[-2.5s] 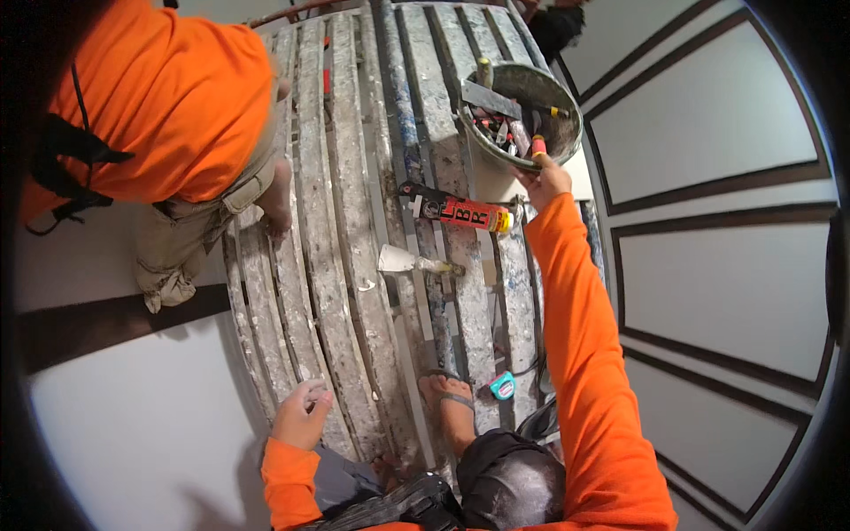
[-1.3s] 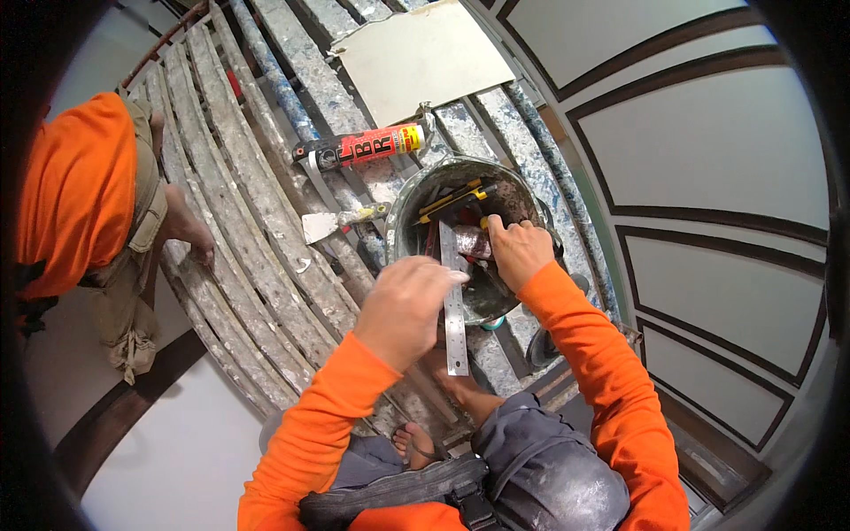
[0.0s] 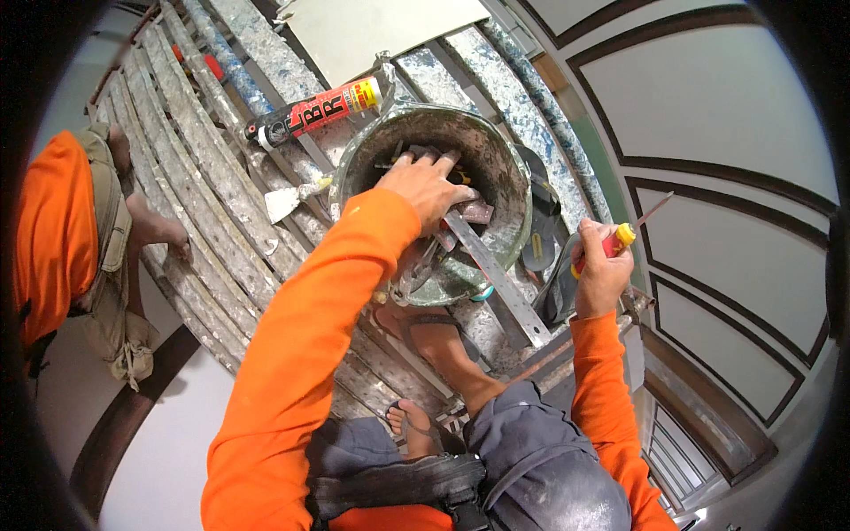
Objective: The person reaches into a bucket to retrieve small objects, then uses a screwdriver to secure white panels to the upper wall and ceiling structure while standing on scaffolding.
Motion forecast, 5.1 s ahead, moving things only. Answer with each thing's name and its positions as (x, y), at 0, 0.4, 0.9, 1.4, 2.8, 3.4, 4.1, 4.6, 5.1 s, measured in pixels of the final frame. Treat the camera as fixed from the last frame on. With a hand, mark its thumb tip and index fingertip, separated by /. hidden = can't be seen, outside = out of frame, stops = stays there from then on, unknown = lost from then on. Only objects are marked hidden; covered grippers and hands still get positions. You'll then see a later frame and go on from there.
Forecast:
red and yellow screwdriver: (614, 242) (618, 252) (454, 232) (508, 224) (397, 269) (681, 198) (617, 249) (334, 353) (329, 396)
steel ruler bunched with sandpaper and small saw: (486, 263) (455, 139) (242, 85) (354, 74) (329, 101) (315, 119) stops
putty knife with yellow-grey handle: (405, 273) (405, 273) (405, 273) (405, 273) (376, 256) (591, 120) hidden hidden hidden
left hand: (437, 213)/(473, 187) (445, 178)/(460, 158) (282, 92)/(273, 73) (362, 118)/(347, 101) (355, 142)/(335, 148) (274, 163)/(277, 162) (372, 289)/(369, 264) (290, 303)/(326, 318) (313, 341)/(344, 355)
right hand: (586, 219)/(596, 243) (591, 228)/(597, 250) (471, 234)/(476, 233) (514, 235)/(529, 234) (400, 288)/(402, 253) (657, 174)/(651, 155) (607, 229)/(604, 237) (404, 210)/(403, 206) (440, 200)/(447, 193)

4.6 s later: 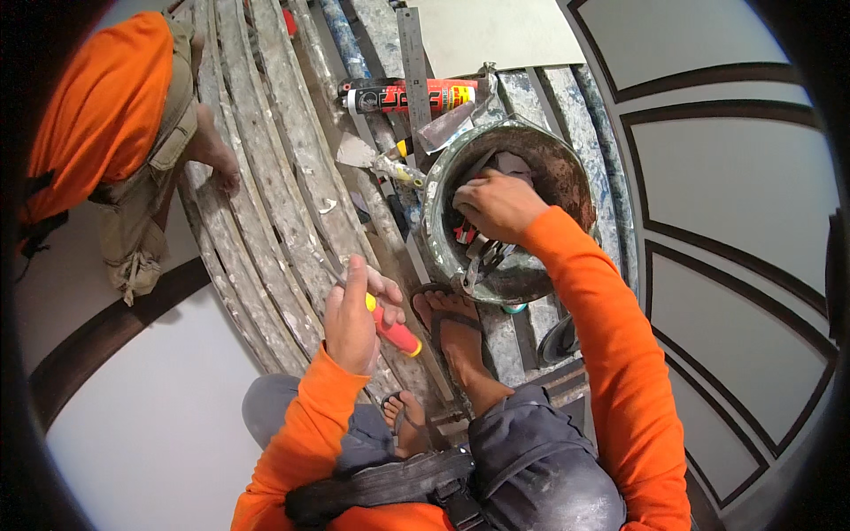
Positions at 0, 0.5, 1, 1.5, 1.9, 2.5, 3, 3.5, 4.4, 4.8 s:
red and yellow screwdriver: (381, 319) (361, 362) (358, 353) (372, 327) (389, 304) (390, 305) (393, 307) (417, 332) (388, 324) (396, 320)
small thin nails: hidden hidden hidden hidden hidden hidden (532, 213) (460, 313) (420, 296) (428, 287)
left hand: (346, 260)/(378, 285) (358, 303)/(381, 326) (368, 307)/(384, 322) (402, 300)/(409, 314) (419, 287)/(422, 299) (422, 286)/(425, 299) (426, 284)/(432, 297) (462, 330)/(463, 316) (428, 309)/(432, 292) (429, 298)/(441, 293)
right hand: (468, 208)/(466, 204) (495, 209)/(502, 205) (512, 203)/(511, 203) (504, 196)/(499, 190) (518, 195)/(519, 196) (504, 201)/(506, 198) (540, 202)/(537, 201) (501, 242)/(500, 234) (511, 220)/(516, 219) (532, 206)/(527, 194)

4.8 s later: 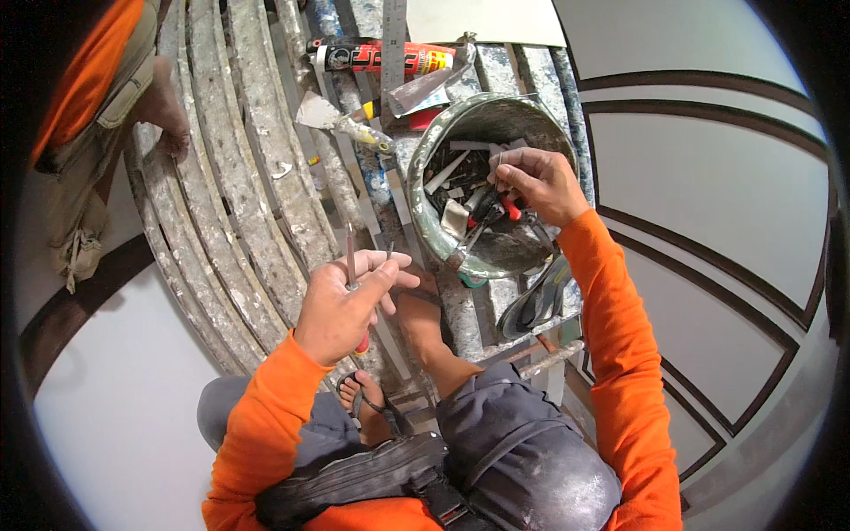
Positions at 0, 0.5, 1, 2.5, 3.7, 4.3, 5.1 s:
red and yellow screwdriver: (353, 289) (357, 289) (347, 290) (361, 321) (347, 314) (339, 318) (347, 342)
small thin nails: (389, 252) (392, 252) (378, 255) (387, 268) (390, 288) (374, 280) (376, 275)
left hand: (392, 263)/(402, 259) (395, 264)/(404, 259) (382, 263)/(392, 260) (391, 272)/(398, 276) (394, 300)/(395, 301) (380, 291)/(378, 302) (377, 288)/(388, 286)
right hand: (500, 174)/(494, 162) (508, 186)/(515, 178) (509, 155)/(508, 159) (486, 201)/(480, 193) (478, 177)/(477, 178) (484, 175)/(482, 167) (514, 181)/(505, 170)

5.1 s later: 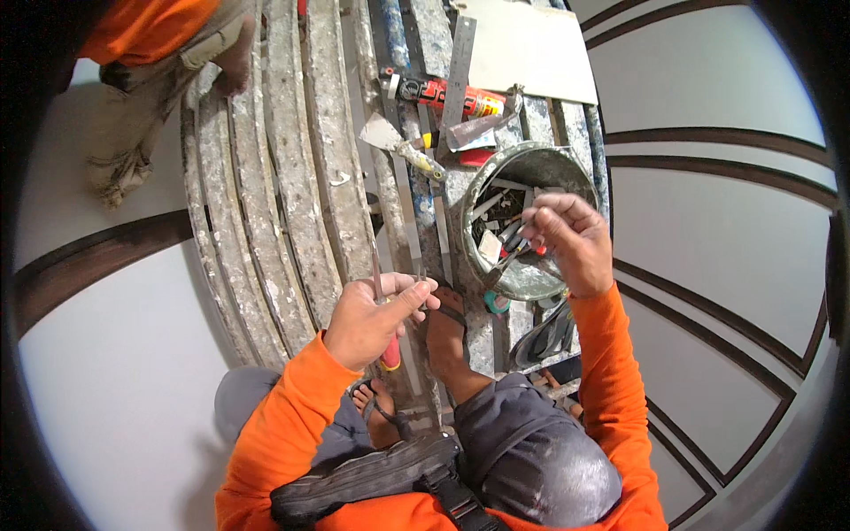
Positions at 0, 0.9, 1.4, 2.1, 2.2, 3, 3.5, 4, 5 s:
red and yellow screwdriver: (386, 332) (215, 461) (204, 480) hidden hidden (211, 367) (228, 387) outside (186, 517)
small thin nails: (422, 276) (175, 406) (185, 455) hidden hidden hidden outside (134, 506) (171, 527)
left hand: (424, 286)/(429, 289) (174, 426)/(187, 395) (190, 468)/(186, 451) (259, 444)/(231, 434) (230, 447)/(213, 438) unknown
right hand: (545, 212)/(538, 202) (124, 443)/(131, 441) (166, 446)/(173, 437) (200, 519)/(199, 504) (192, 516)/(193, 499) (154, 333)/(175, 345) (169, 364)/(189, 372) (134, 511)/(156, 522) (183, 523)/(191, 516)

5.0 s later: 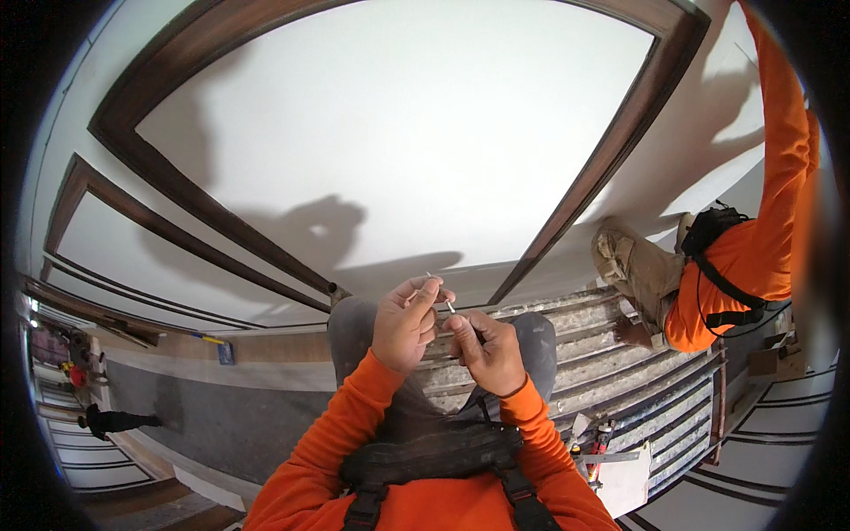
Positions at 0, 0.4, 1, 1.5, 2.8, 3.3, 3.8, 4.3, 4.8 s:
red and yellow screwdriver: (465, 335) (479, 333) (488, 366) (494, 391) outside hidden hidden (179, 1) (238, 125)
small thin nails: (428, 280) hidden hidden hidden outside hidden hidden hidden (241, 36)
left hand: (427, 283)/(439, 282) (466, 322)/(472, 312) (515, 340)/(519, 343) (458, 368)/(465, 364) outside unknown
right hand: (456, 323)/(451, 328) (478, 338)/(472, 343) (502, 365)/(498, 367) (488, 403)/(480, 393) outside unknown

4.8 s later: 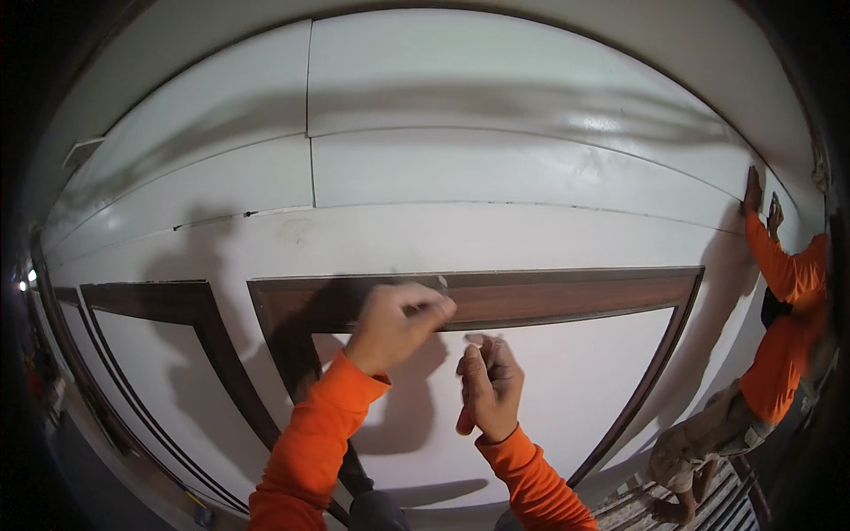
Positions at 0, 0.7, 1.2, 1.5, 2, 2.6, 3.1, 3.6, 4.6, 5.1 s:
red and yellow screwdriver: (469, 405) (526, 421) (530, 428) (532, 432) (536, 438) hidden hidden (438, 237) stops
small thin nails: (473, 340) hidden hidden hidden (538, 390) (450, 298) (354, 196) (343, 204) (356, 202) (343, 217)
left hand: (450, 307)/(446, 306) (340, 143)/(301, 84) (324, 136)/(302, 90) (354, 131)/(329, 88) (340, 133)/(310, 93) stops
right hand: (462, 351)/(464, 334) (532, 377)/(525, 384) (517, 510)/(514, 511) (533, 506)/(523, 510) (536, 396)/(532, 406) (402, 234)/(397, 223) (359, 205)/(366, 199) (357, 209)/(363, 207) (362, 209)/(362, 197) (369, 218)/(369, 210)

